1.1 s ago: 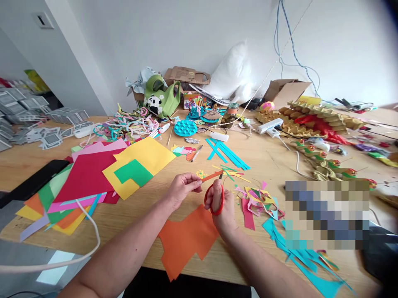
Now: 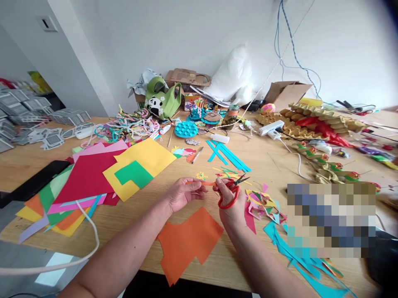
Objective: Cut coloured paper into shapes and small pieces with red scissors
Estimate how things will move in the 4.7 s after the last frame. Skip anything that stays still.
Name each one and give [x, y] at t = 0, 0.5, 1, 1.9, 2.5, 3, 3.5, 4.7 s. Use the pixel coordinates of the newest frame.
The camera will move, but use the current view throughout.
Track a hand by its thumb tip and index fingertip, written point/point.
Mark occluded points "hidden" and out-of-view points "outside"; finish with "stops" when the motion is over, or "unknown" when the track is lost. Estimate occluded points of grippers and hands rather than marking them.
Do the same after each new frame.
red-handled scissors: [232, 190] [228, 192] [210, 200] [208, 202] [207, 202] [207, 201] [206, 201] [218, 193]
narrow orange paper strip: [203, 184] [199, 178] [185, 172] [187, 174] [187, 173] [187, 174] [187, 174] [197, 184]
left hand: [201, 183]/[205, 183] [203, 183]/[204, 186] [194, 174]/[195, 176] [197, 177]/[197, 179] stops
right hand: [219, 180]/[220, 184] [213, 181]/[215, 186] [199, 187]/[200, 204] [195, 190]/[200, 207] [193, 192]/[201, 207] [193, 191]/[201, 207] [193, 192]/[202, 207] [203, 183]/[207, 194]

